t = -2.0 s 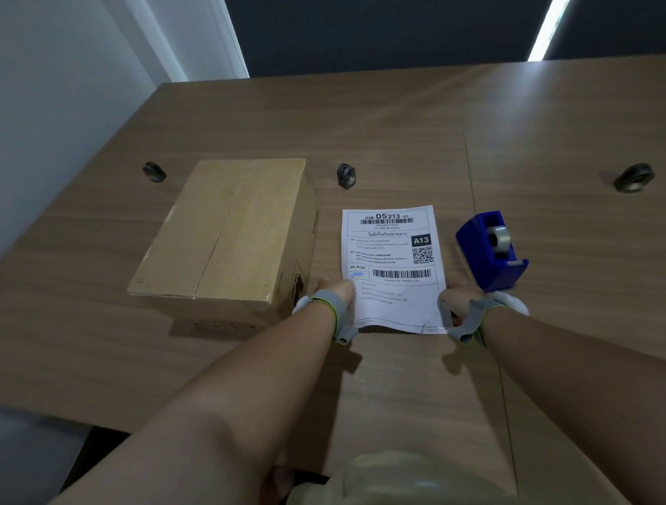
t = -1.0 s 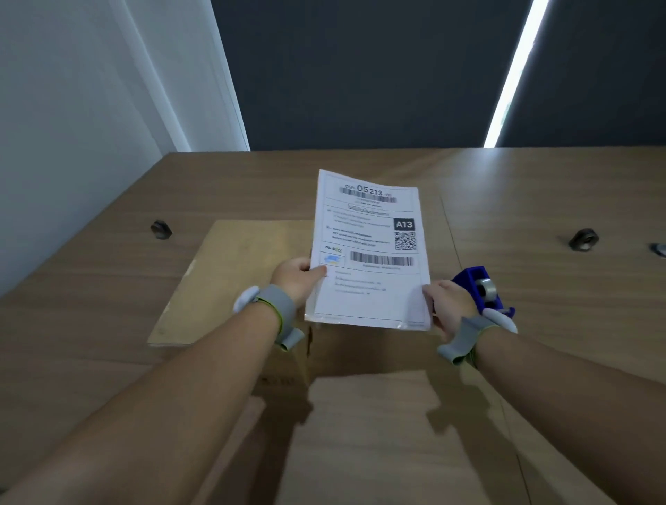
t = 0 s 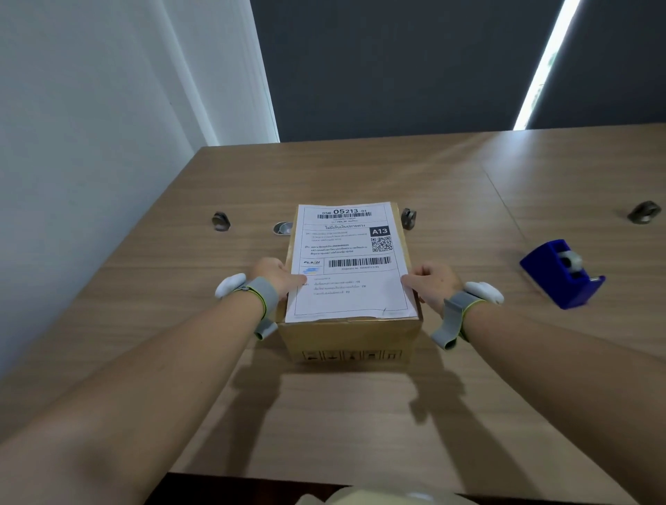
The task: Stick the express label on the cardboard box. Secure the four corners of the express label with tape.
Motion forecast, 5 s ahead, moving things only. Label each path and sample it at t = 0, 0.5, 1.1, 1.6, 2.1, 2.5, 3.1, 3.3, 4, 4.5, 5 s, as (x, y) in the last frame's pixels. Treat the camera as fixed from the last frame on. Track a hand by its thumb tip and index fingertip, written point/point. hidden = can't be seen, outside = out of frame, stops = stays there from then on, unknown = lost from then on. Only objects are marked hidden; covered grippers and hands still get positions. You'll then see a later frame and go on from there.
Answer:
piece of clear tape: hidden hidden hidden hidden hidden hidden hidden hidden (597, 289) (601, 293) (539, 301)
left hand: (304, 278)/(284, 277) (305, 277)/(283, 281) (350, 296)/(337, 262) (360, 278)/(344, 256) (533, 276)/(518, 246) (591, 299)/(567, 244) (584, 296)/(568, 235) (582, 296)/(567, 236) (584, 297)/(555, 236) (552, 264)/(547, 241) (531, 293)/(530, 294)
right hand: (406, 283)/(411, 283) (408, 289)/(416, 287) (379, 291)/(383, 261) (425, 258)/(438, 232) (584, 252)/(573, 257) (623, 264)/(613, 269) (582, 269)/(590, 275) (584, 265)/(585, 275) (598, 290)/(602, 303) (601, 298)/(602, 300) (544, 308)/(545, 310)

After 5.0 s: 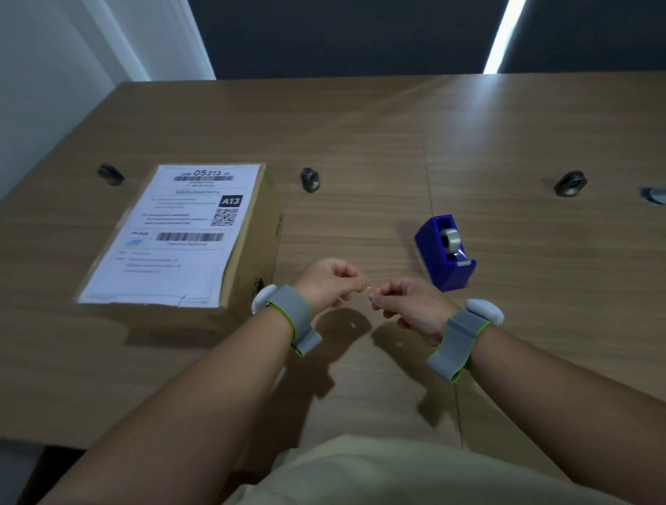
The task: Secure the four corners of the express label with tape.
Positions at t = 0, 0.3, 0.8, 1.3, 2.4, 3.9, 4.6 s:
piece of clear tape: (369, 289) (297, 291) (196, 289) (190, 299) (199, 304) hidden hidden
left hand: (368, 280)/(363, 281) (298, 280)/(293, 283) (190, 279)/(188, 284) (182, 290)/(181, 295) (183, 299)/(195, 296) (431, 279)/(437, 243) (454, 283)/(449, 211)
right hand: (372, 298)/(370, 300) (302, 299)/(304, 300) (204, 293)/(199, 297) (194, 298)/(204, 293) (205, 301)/(218, 296) (468, 270)/(466, 265) (455, 251)/(458, 260)

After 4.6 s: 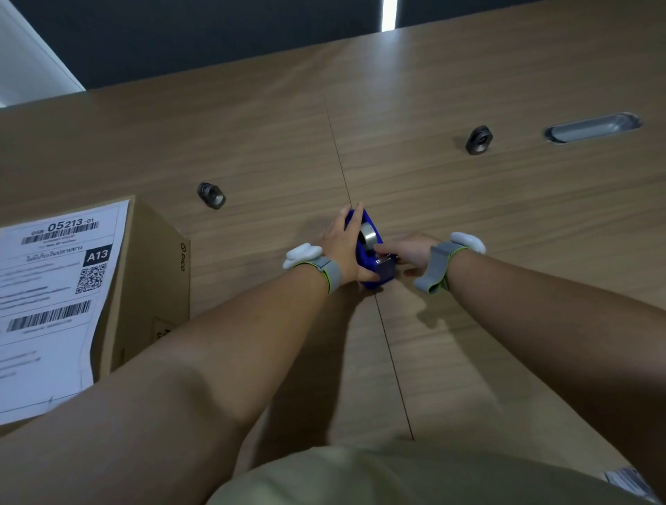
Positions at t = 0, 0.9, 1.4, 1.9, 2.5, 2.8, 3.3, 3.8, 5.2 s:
piece of clear tape: hidden (395, 278) (348, 314) (255, 345) outside outside outside outside outside
left hand: (379, 280)/(358, 203) (375, 280)/(351, 205) (334, 285)/(337, 299) (256, 326)/(251, 336) outside outside outside outside outside
right hand: (371, 247)/(377, 256) (393, 282)/(397, 292) (356, 323)/(355, 324) (267, 353)/(265, 354) outside outside outside outside (11, 413)/(32, 400)

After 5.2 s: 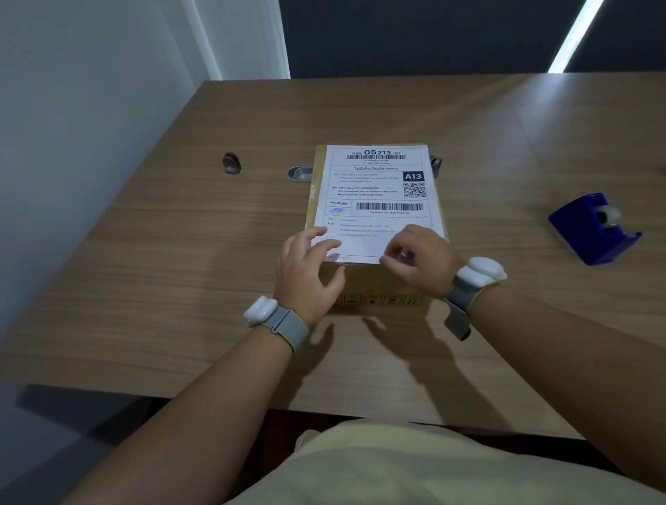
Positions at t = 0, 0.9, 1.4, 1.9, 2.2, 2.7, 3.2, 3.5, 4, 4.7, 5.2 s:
piece of clear tape: hidden hidden hidden hidden hidden (620, 248) (616, 265) (597, 257) (505, 207) (432, 195) (431, 197)
left hand: (341, 266)/(338, 245) (622, 267)/(609, 218) (623, 251)/(604, 187) (612, 252)/(595, 189) (611, 252)/(597, 189) (612, 254)/(597, 188) (574, 236)/(581, 242) (585, 248)/(569, 259) (505, 198)/(501, 200) (431, 183)/(430, 187) (426, 188)/(428, 193)
right hand: (383, 259)/(389, 257) (653, 250)/(644, 260) (645, 219)/(630, 222) (606, 229)/(614, 237) (615, 232)/(617, 238) (619, 249)/(621, 261) (621, 274)/(623, 274) (597, 270)/(604, 268) (501, 222)/(510, 222) (433, 209)/(438, 210) (433, 210)/(441, 209)

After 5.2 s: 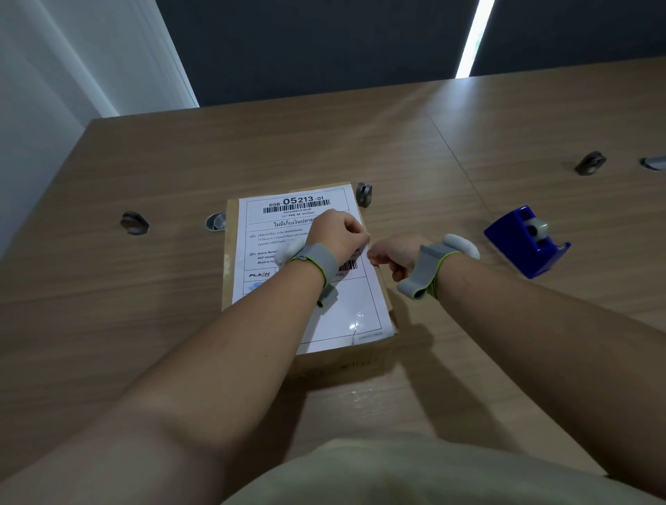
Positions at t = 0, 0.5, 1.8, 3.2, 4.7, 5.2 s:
left hand: (361, 237)/(364, 243) (362, 227)/(352, 231) (372, 230)/(358, 212) (551, 262)/(527, 199) (551, 266)/(519, 201) (534, 261)/(525, 263)
right hand: (373, 259)/(382, 261) (370, 252)/(376, 246) (410, 265)/(413, 246) (549, 240)/(558, 246) (561, 268)/(580, 275) (563, 277)/(564, 281)

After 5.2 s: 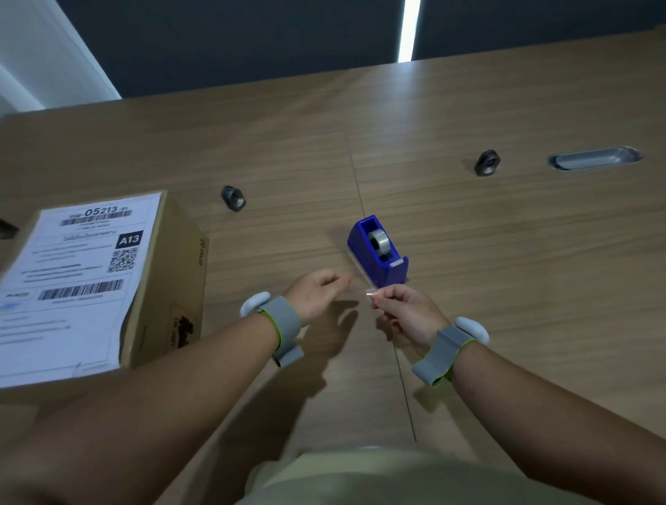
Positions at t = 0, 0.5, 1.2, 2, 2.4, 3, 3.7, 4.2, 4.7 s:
piece of clear tape: (369, 295) (288, 316) (10, 294) (5, 274) (22, 274) (0, 281) hidden hidden hidden
left hand: (345, 280)/(349, 279) (283, 308)/(284, 312) (1, 282)/(12, 287) (20, 261)/(12, 270) (18, 262)/(20, 265) (25, 256)/(3, 266) (73, 223)/(67, 210) (346, 288)/(336, 221) (398, 285)/(371, 212)
right hand: (374, 299)/(373, 303) (290, 323)/(287, 326) (13, 305)/(10, 308) (8, 284)/outside unknown

